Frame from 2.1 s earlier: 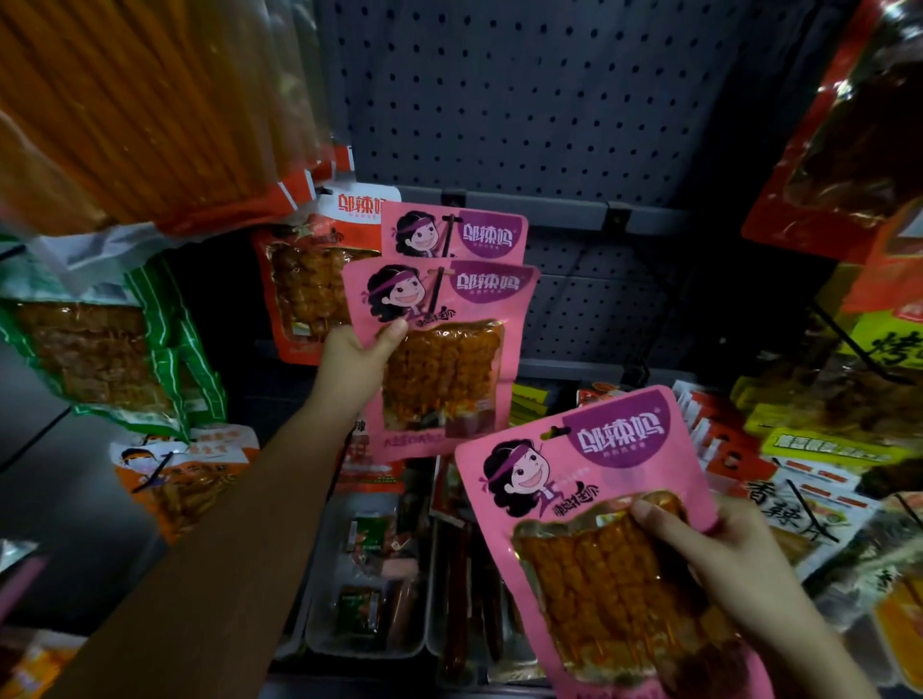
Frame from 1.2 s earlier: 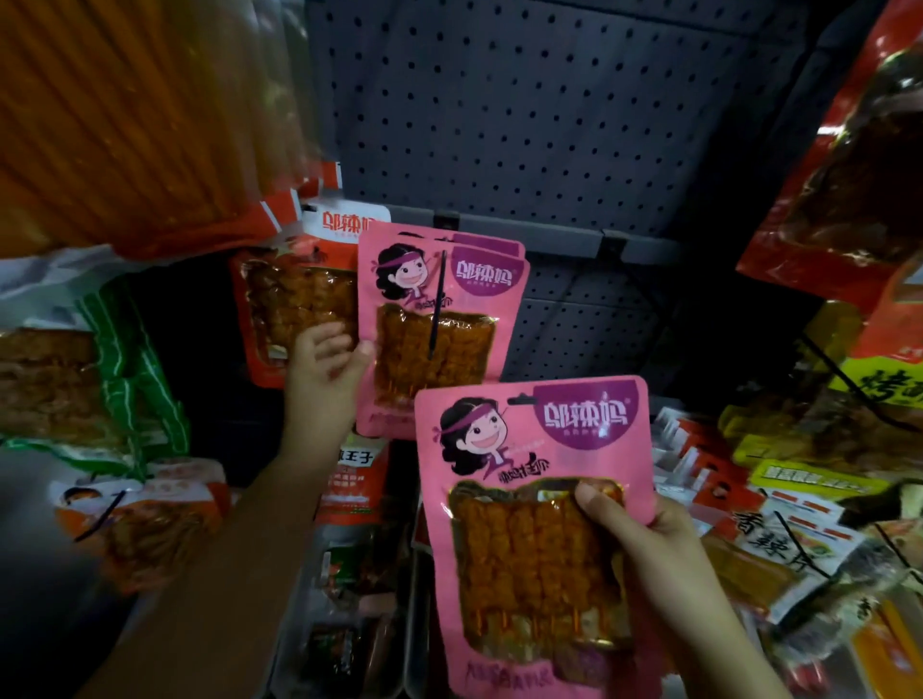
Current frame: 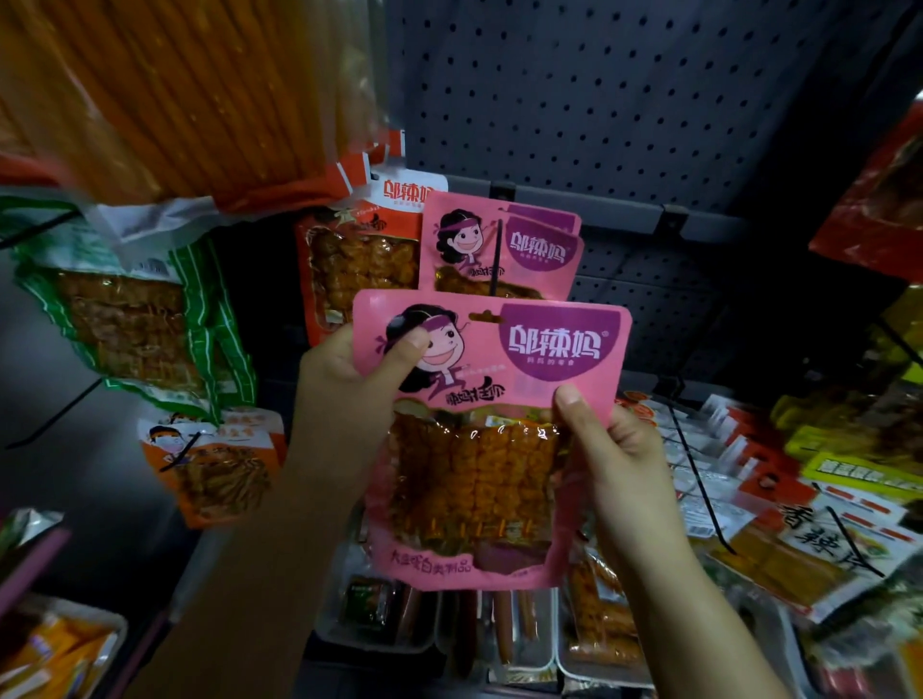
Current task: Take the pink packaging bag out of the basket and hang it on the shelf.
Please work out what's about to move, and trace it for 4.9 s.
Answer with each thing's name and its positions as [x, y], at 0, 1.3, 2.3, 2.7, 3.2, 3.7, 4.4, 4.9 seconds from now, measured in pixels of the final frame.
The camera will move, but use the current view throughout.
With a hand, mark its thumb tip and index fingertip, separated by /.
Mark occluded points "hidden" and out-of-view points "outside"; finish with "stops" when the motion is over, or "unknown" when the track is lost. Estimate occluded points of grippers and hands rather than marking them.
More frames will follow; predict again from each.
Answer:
pink snack bag: [483, 440] [487, 271] [500, 248] stops
left hand: [420, 331]/[421, 318] [444, 262]/[434, 256] [467, 426]/[467, 417] outside outside outside outside outside/[604, 698]
right hand: [563, 395]/[534, 418] [550, 276]/[549, 293] [576, 447]/[575, 443] outside outside outside outside outside

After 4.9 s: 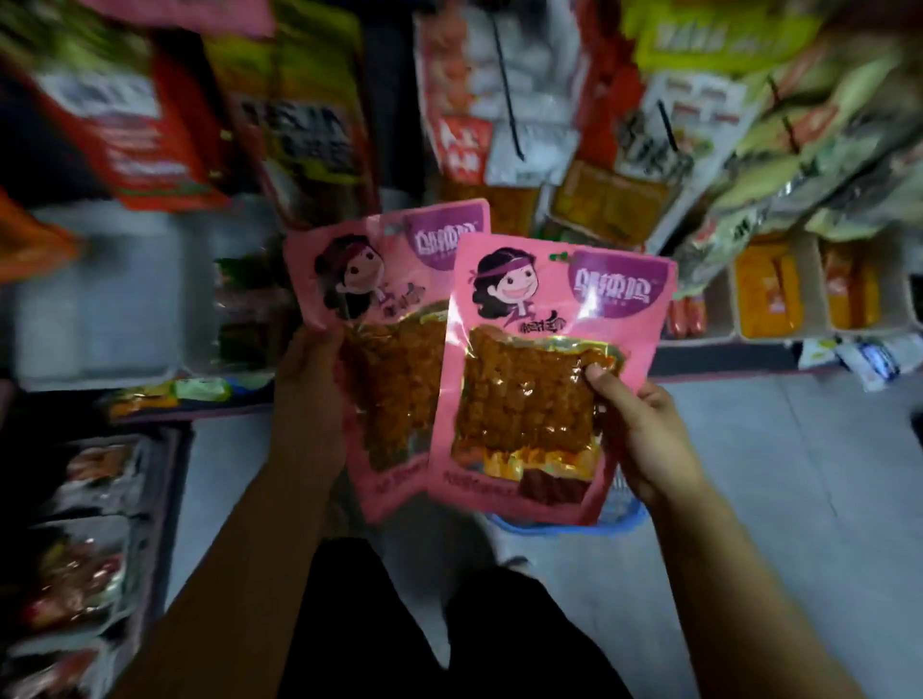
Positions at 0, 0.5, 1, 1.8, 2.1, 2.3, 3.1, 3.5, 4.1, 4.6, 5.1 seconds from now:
pink snack bag: [387, 360] outside hidden hidden outside outside hidden hidden hidden hidden hidden
pink snack bag: [542, 380] [140, 128] [77, 51] [84, 27] outside [205, 2] outside outside outside outside outside
left hand: [342, 325]/[360, 317] outside outside outside outside outside outside outside outside outside outside
right hand: [583, 372]/[569, 372] [144, 15]/[193, 47] outside outside outside outside outside outside outside outside outside

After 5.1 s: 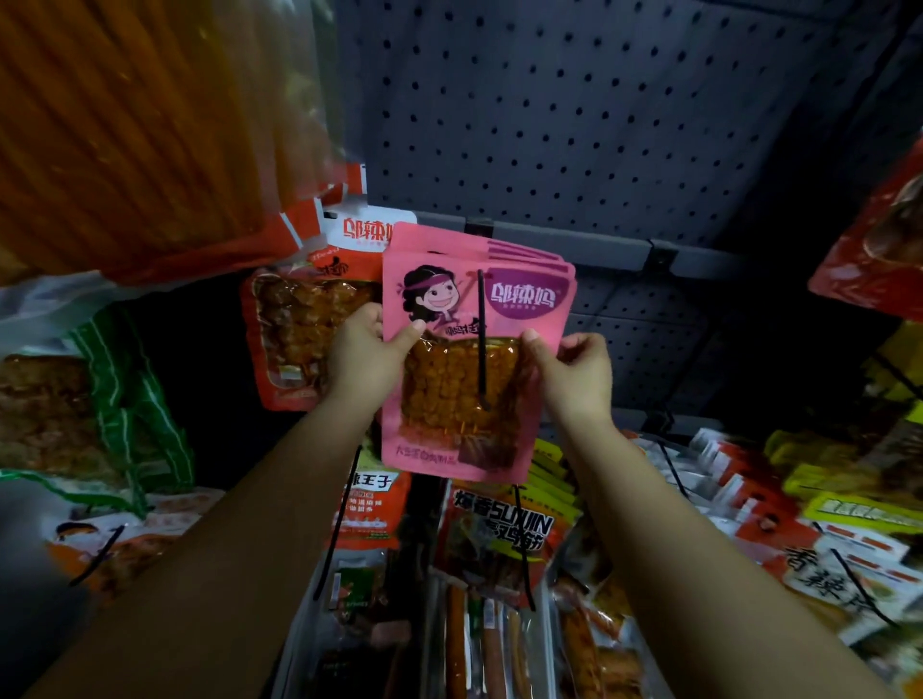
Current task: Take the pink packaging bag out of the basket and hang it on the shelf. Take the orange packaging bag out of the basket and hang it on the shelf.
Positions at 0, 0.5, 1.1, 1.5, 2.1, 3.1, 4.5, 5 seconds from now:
left hand: [419, 318]/[406, 316] [430, 376]/[389, 342] [409, 467]/[385, 428] outside outside outside outside [711, 582]/[704, 535]
right hand: [528, 327]/[555, 344] [517, 391]/[527, 370] [562, 468]/[572, 452] outside outside outside outside [902, 663]/[905, 669]

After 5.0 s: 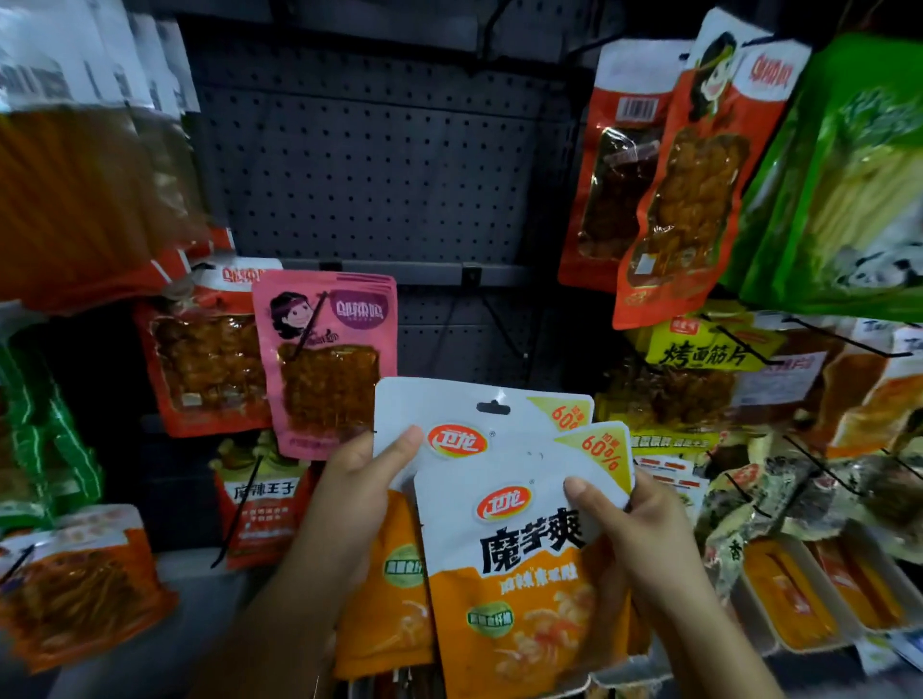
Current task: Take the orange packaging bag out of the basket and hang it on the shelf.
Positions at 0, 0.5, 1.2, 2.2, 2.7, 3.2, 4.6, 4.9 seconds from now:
orange and white snack bag: [411, 512] [460, 457] [456, 411] [479, 328] [511, 318] stops
orange and white snack bag: [526, 562] [557, 500] [537, 451] [531, 429] [536, 448] [542, 438] [480, 354] [473, 342]
left hand: [421, 434]/[438, 421] [458, 375]/[461, 389] [451, 370]/[457, 367] [439, 328]/[420, 337] [470, 415]/[477, 400] [473, 380]/[480, 364] [436, 334]/[426, 337] [434, 338]/[413, 338]
right hand: [568, 481]/[571, 484] [599, 420]/[603, 418] [567, 395]/[571, 398] [555, 392]/[553, 391] [564, 403]/[552, 409] [575, 367]/[564, 385] [517, 332]/[525, 354] [509, 330]/[522, 346]

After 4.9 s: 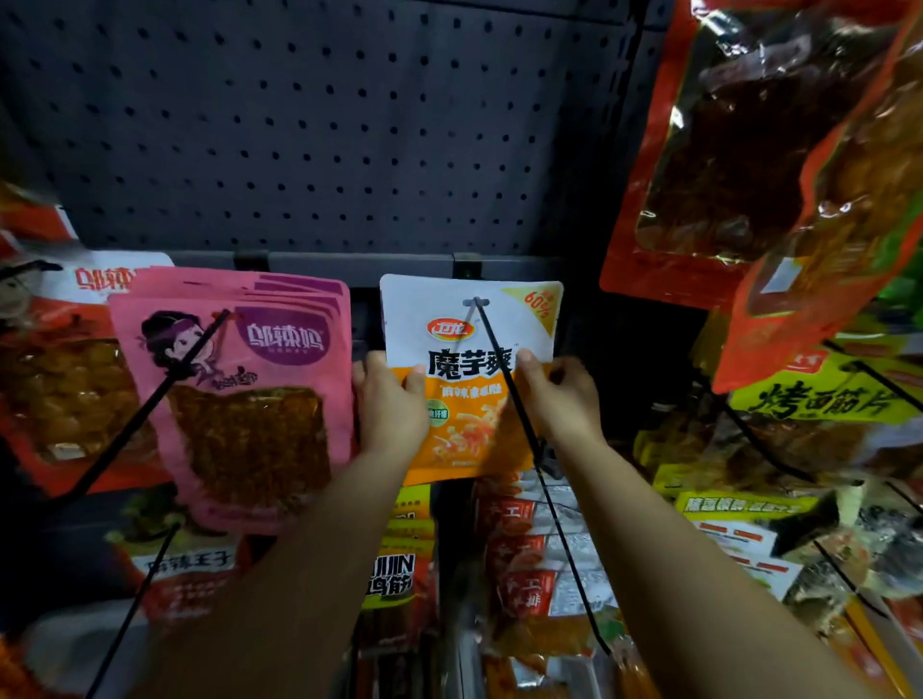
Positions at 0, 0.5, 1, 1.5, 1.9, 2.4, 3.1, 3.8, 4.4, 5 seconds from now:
orange and white snack bag: [467, 378] [468, 378] [488, 385] stops
orange and white snack bag: hidden hidden hidden outside outside outside outside outside [565, 674] [530, 623]
left hand: [414, 362]/[385, 358] [403, 413]/[397, 426] [455, 596]/[449, 550] outside outside outside outside [566, 687]/[588, 681] [450, 519]/[466, 482] [433, 487]/[442, 467]
right hand: [522, 350]/[539, 371] [510, 411]/[521, 433] [615, 568]/[615, 558] outside outside outside outside outside [653, 599]/[660, 577] [641, 564]/[641, 551]

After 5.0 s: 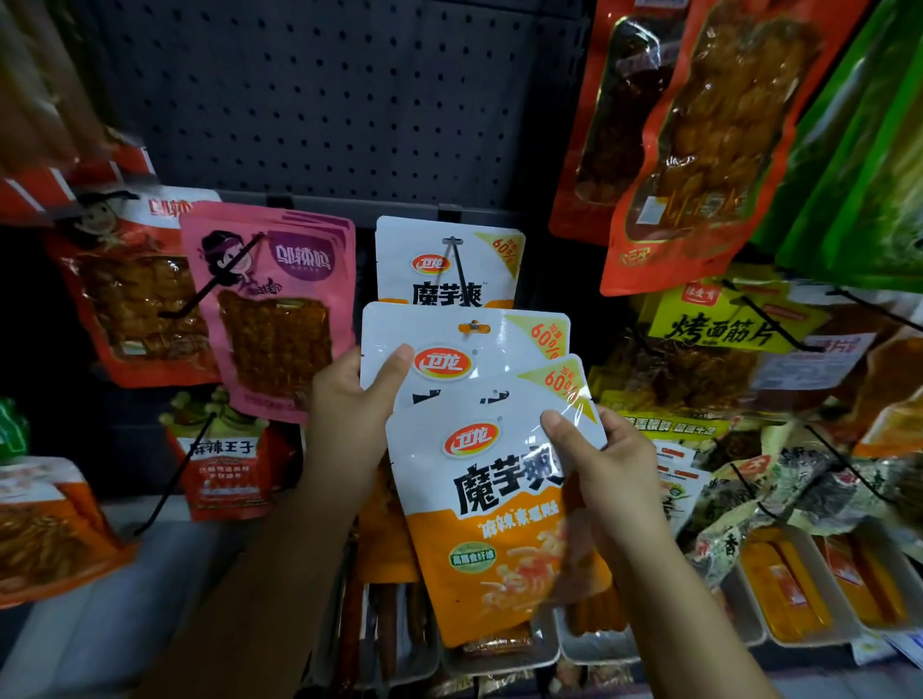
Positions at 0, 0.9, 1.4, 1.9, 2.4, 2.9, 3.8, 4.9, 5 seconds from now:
orange and white snack bag: [440, 378] [423, 289] [430, 274] [421, 278] [421, 278] [421, 278] [421, 278] hidden hidden
orange and white snack bag: [500, 500] [479, 375] [481, 380] [445, 463] [465, 446] [454, 432] [446, 324] stops
left hand: [403, 347]/[411, 338] [410, 269]/[411, 269] [406, 278]/[402, 287] [403, 387]/[410, 376] [412, 351]/[419, 339] [411, 330]/[417, 323] [407, 293]/[400, 298] [403, 389]/[384, 367] [402, 401]/[377, 375]
right hand: [547, 415]/[549, 407] [513, 320]/[522, 318] [518, 326]/[526, 328] [501, 407]/[497, 403] [551, 340]/[531, 342] [532, 331]/[516, 340] [496, 298]/[504, 319] [493, 397]/[495, 390] [496, 408]/[512, 393]

